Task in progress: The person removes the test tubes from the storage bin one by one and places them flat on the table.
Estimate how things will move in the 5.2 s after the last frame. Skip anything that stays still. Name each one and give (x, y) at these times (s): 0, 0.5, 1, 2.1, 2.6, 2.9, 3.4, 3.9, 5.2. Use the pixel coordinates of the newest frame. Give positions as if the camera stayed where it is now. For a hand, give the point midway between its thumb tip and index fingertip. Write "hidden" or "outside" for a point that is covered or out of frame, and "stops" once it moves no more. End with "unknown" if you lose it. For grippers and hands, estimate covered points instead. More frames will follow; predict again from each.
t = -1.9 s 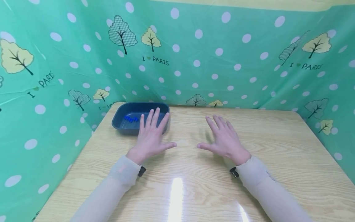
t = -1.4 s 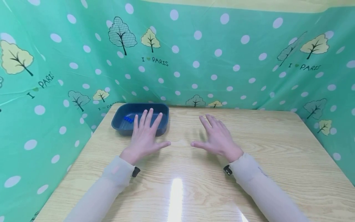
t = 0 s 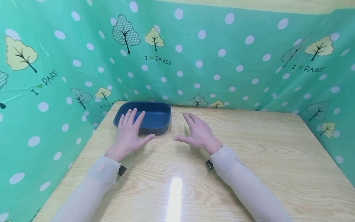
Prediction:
left hand: (146, 124) (139, 122) (130, 119) (119, 118) stops
right hand: (178, 125) (173, 123) (168, 122) (161, 118) stops

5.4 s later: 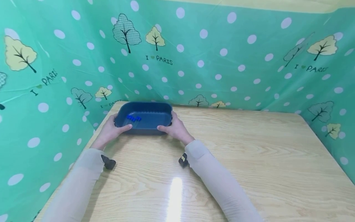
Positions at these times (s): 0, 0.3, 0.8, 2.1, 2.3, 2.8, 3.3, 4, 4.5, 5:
dark blue plastic storage bin: (143, 118) (144, 118) (145, 118) (146, 118) (146, 119) (148, 118) (149, 119) (150, 119) stops
right hand: (163, 118) (163, 118) (164, 118) (165, 119) (165, 119) (167, 119) (168, 119) (169, 119) (171, 120) (172, 120)

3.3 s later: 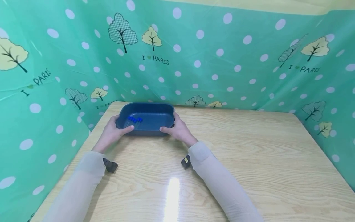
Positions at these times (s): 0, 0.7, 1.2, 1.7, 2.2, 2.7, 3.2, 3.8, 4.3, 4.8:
dark blue plastic storage bin: (146, 119) (147, 119) (148, 120) (149, 119) (151, 120) (152, 120) (154, 120) (156, 120) stops

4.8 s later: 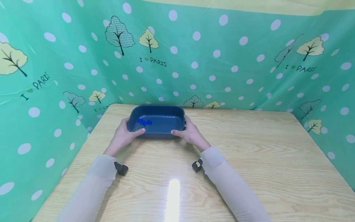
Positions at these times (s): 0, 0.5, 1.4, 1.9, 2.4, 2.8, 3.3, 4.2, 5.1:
dark blue plastic storage bin: (156, 121) (158, 122) (160, 121) (162, 122) (164, 122) (164, 122) (166, 122) (169, 123) (171, 123)
right hand: (175, 122) (177, 123) (180, 123) (181, 123) (183, 123) (184, 123) (185, 123) (188, 124) (191, 124)

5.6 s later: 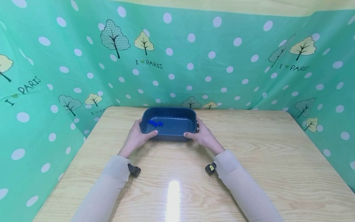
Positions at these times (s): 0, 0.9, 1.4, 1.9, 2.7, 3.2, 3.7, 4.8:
dark blue plastic storage bin: (169, 124) (171, 125) (172, 125) (174, 125) (176, 125) (177, 125) (179, 125) (182, 126)

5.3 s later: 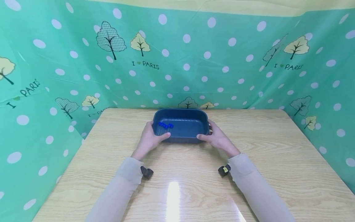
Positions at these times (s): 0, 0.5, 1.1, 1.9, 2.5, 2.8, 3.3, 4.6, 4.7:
dark blue plastic storage bin: (181, 126) (182, 126) (183, 126) (185, 126) (186, 126) stops
right hand: (200, 127) (202, 127) (203, 127) (205, 127) stops

